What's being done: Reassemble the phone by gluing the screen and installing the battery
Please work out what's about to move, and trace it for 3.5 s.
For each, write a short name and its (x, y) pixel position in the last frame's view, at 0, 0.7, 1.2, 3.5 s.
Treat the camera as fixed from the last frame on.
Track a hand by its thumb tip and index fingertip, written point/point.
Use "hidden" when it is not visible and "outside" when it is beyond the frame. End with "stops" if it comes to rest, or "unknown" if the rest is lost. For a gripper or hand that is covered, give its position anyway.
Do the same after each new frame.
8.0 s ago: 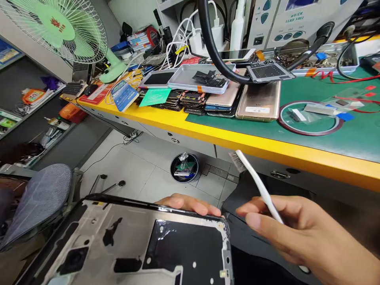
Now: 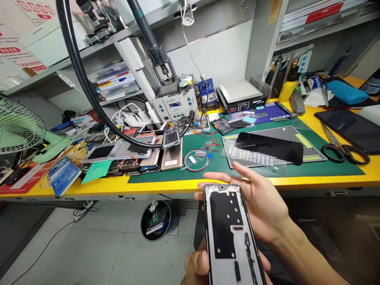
phone body with exposed inner frame: (232, 241) (186, 212) (180, 210) (168, 209)
right hand: (229, 164)/(206, 175) (231, 192)/(232, 188) (220, 199)/(222, 195) (193, 274)/outside

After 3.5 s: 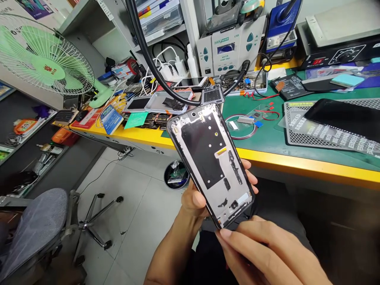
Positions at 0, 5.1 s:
left hand: (203, 197)/(243, 157) (191, 173)/(242, 151)

